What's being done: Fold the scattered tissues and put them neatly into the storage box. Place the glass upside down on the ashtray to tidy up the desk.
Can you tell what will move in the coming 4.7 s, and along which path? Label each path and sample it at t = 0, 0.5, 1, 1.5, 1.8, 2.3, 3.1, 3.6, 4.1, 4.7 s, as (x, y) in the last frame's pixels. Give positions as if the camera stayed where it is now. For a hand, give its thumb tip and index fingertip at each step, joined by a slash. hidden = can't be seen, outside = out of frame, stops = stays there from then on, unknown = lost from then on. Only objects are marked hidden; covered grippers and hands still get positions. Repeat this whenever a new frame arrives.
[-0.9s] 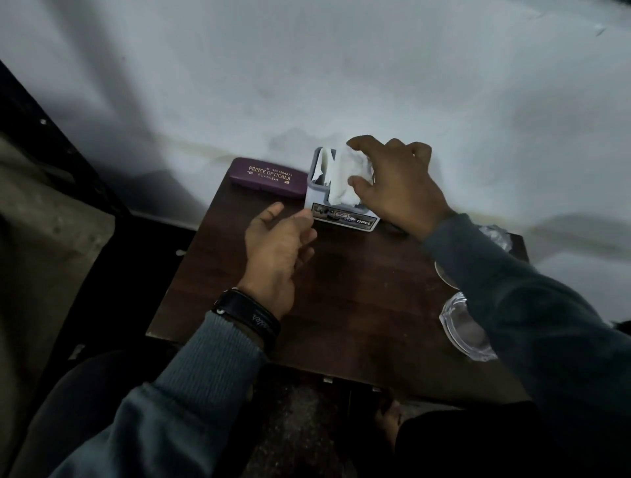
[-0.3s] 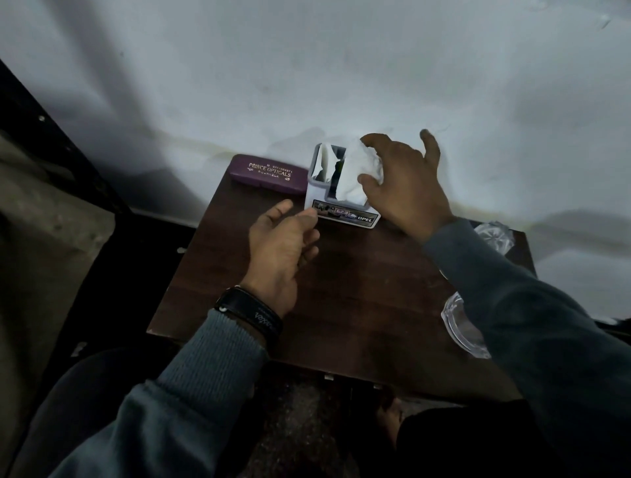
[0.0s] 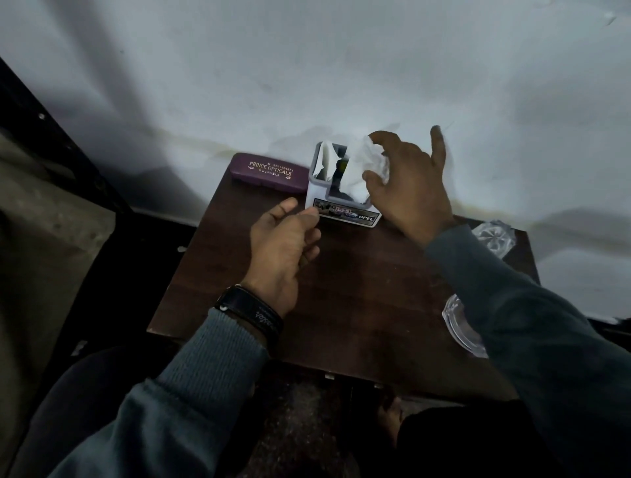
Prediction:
white folded tissue: (361, 169) (363, 182) (354, 181) stops
clear drinking glass: (490, 239) (490, 239) (490, 239) (490, 239) (490, 239) (490, 239) (483, 264) (483, 263) (620, 221) outside
round glass ashtray: (463, 326) (463, 326) (463, 326) (463, 326) (463, 326) (463, 326) (463, 326) (474, 323) (472, 277) (480, 237)
left hand: (318, 210)/(301, 199) (322, 211)/(304, 198) (322, 211)/(304, 200) (327, 212)/(308, 201) (333, 214)/(315, 202) (393, 257)/(388, 242) (508, 381)/(484, 284) (513, 366)/(479, 269) (515, 317)/(475, 243) (504, 263)/(475, 206)
right hand: (373, 174)/(374, 140) (373, 190)/(368, 154) (368, 188)/(354, 151) (361, 186)/(350, 147) (365, 199)/(354, 151) (489, 237)/(474, 203) (472, 276)/(465, 232) (479, 268)/(469, 232) (562, 224)/(618, 204) outside

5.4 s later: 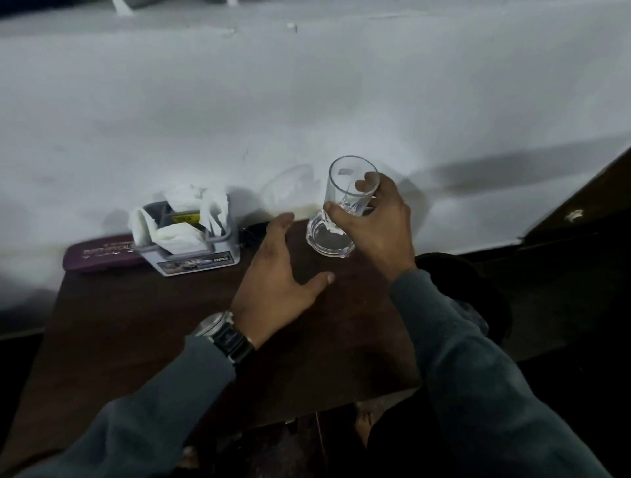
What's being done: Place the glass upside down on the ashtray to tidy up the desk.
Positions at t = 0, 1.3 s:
clear drinking glass: (349, 193) (334, 209)
left hand: (332, 277)/(290, 215) (298, 278)/(270, 230)
right hand: (328, 203)/(362, 180) (318, 264)/(354, 194)

